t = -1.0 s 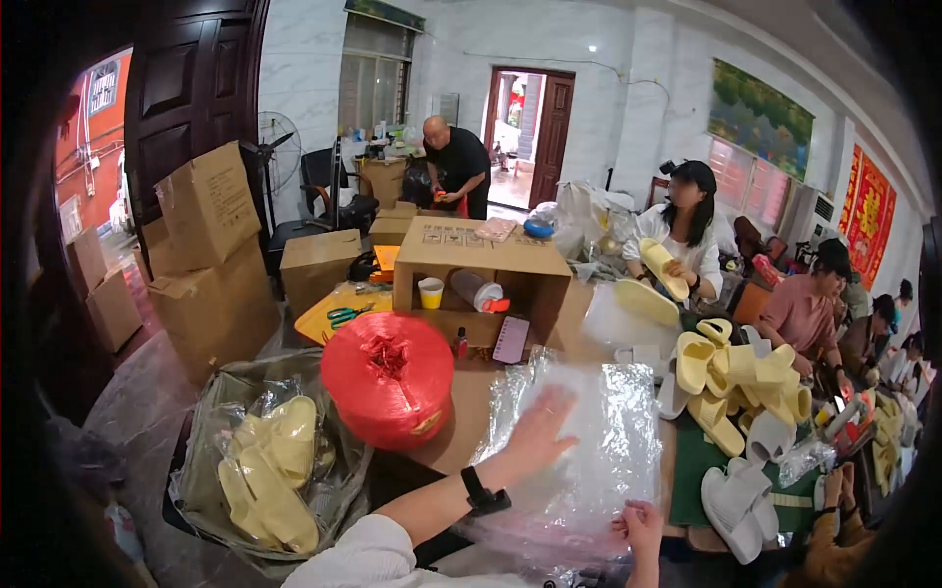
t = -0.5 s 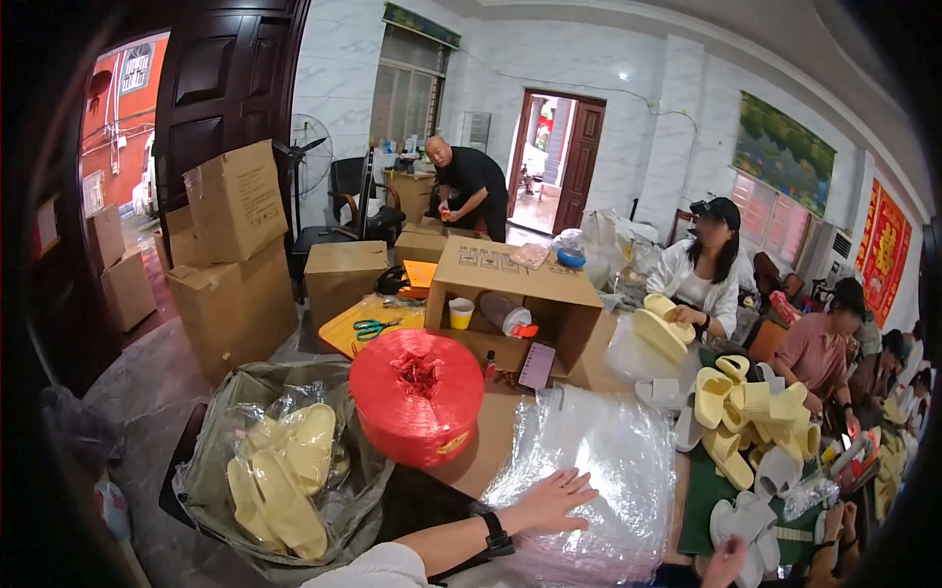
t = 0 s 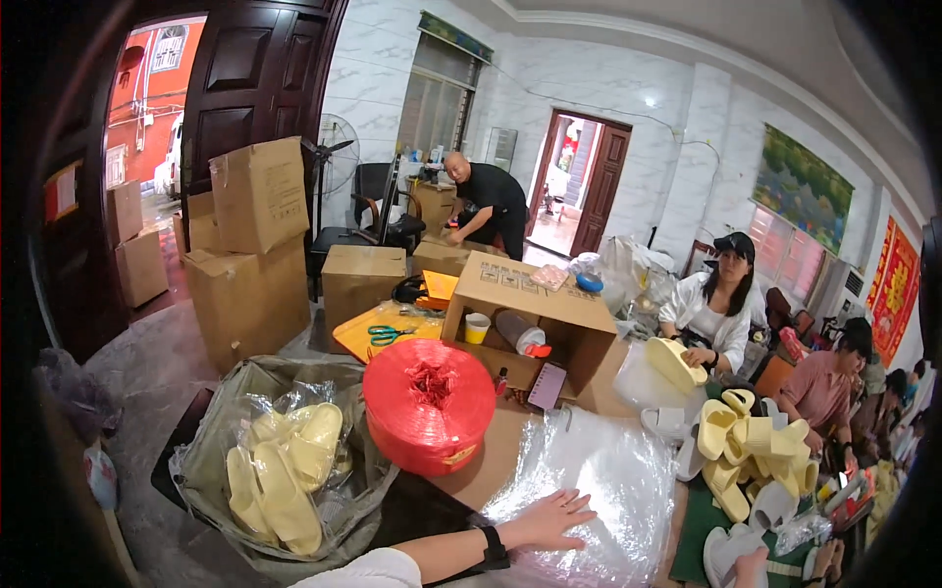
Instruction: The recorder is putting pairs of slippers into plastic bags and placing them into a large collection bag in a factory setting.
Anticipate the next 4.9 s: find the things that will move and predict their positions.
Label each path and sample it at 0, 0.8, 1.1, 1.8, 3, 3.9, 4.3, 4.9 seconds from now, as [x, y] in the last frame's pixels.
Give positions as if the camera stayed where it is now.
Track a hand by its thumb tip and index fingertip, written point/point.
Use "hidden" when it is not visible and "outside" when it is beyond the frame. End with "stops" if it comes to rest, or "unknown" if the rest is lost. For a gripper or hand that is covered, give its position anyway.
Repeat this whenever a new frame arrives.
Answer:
pair of light grey slippers: [733, 557] [749, 551] [672, 504] [629, 519] [694, 568] [668, 579] [634, 577] [633, 577]
right hand: [742, 539]/[750, 536] [752, 566]/[756, 566] [683, 517]/[688, 503] [636, 518]/[645, 520] [697, 582]/[704, 575] outside/[657, 585] outside/[629, 584] outside

